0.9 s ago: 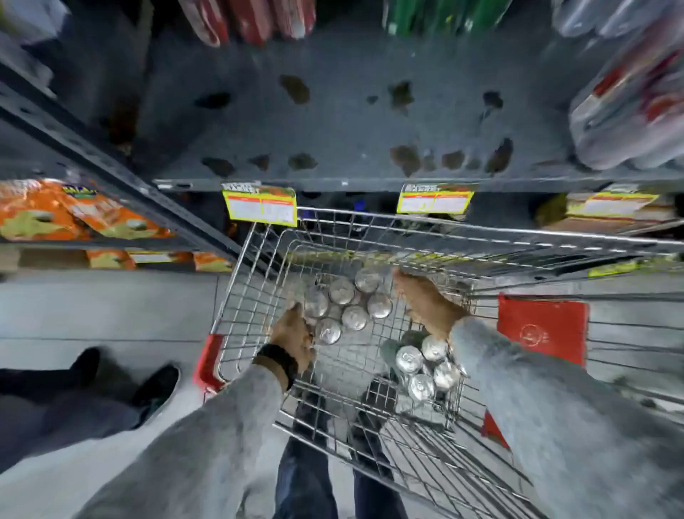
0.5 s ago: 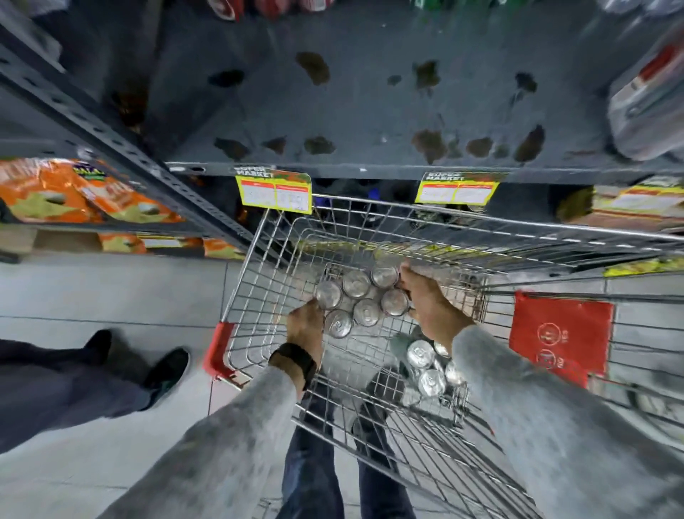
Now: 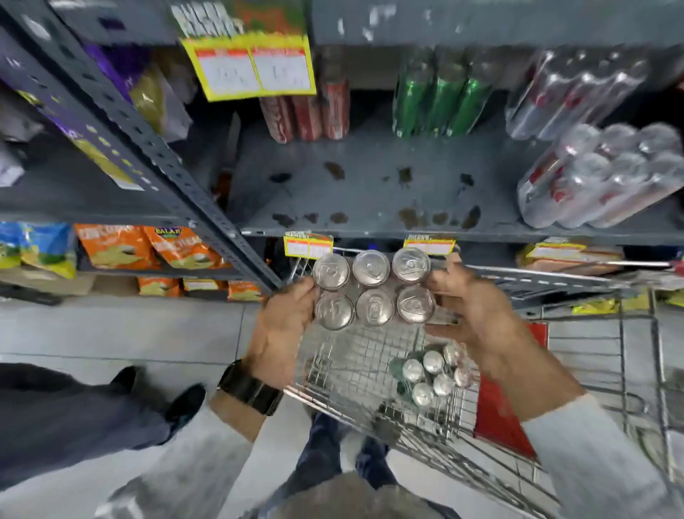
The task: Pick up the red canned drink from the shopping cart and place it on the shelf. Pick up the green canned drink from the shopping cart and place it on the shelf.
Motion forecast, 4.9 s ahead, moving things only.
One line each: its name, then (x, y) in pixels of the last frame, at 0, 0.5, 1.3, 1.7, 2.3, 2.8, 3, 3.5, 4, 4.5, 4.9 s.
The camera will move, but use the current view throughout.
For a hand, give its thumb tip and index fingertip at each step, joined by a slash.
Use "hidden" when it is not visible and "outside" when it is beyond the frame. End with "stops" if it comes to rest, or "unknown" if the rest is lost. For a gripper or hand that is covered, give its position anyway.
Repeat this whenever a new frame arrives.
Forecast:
red Coca-Cola can six-pack: (372, 288) (316, 169) (298, 173) stops
green can six-pack: (432, 373) (432, 373) (432, 373) (436, 371) (428, 366) (473, 277) (475, 198) (449, 164) (451, 161) (461, 173) (462, 174)
left hand: (305, 289)/(320, 283) (256, 151)/(260, 153) (351, 319)/(349, 325) (397, 359)/(397, 374) (395, 351)/(400, 357) (395, 235)/(408, 266) (389, 161)/(414, 201) (401, 156)/(401, 173) (423, 168)/(398, 162) (425, 172)/(417, 160) (425, 174)/(422, 159)
right hand: (444, 260)/(419, 277) (357, 101)/(352, 126) (459, 304)/(448, 297) (459, 355)/(453, 358) (465, 345)/(460, 359) (540, 256)/(517, 273) (538, 160)/(520, 182) (489, 121)/(486, 139) (494, 147)/(485, 145) (505, 178)/(496, 170) (505, 174)/(500, 162)

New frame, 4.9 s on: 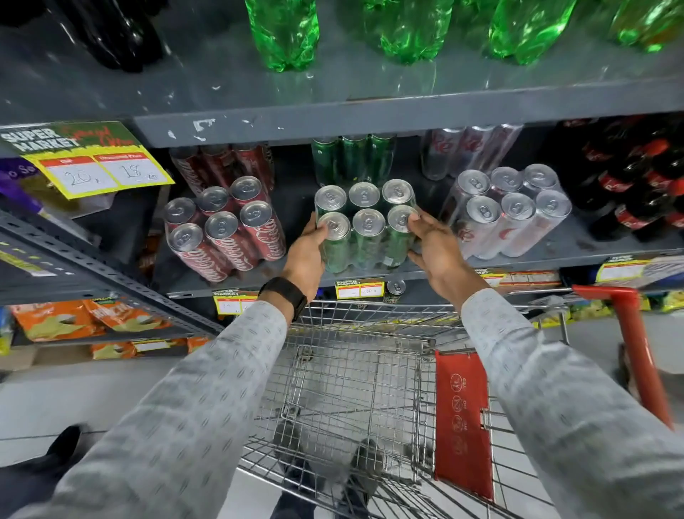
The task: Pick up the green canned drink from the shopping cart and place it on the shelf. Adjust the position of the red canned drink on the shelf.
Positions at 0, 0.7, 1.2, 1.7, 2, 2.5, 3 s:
red Coca-Cola can six-pack: (223, 228) (223, 228) (223, 228) (237, 228) (251, 227) (251, 233) (251, 234)
left hand: (329, 228)/(330, 212) (325, 226)/(325, 211) (303, 225)/(295, 212) (160, 238)/(167, 235) (171, 232)/(190, 231) (162, 232)/(183, 231) (164, 237)/(184, 235)
right hand: (408, 219)/(405, 208) (408, 220)/(405, 212) (412, 201)/(423, 196) (233, 210)/(257, 186) (256, 214)/(259, 218) (249, 232)/(258, 231) (250, 232)/(259, 229)

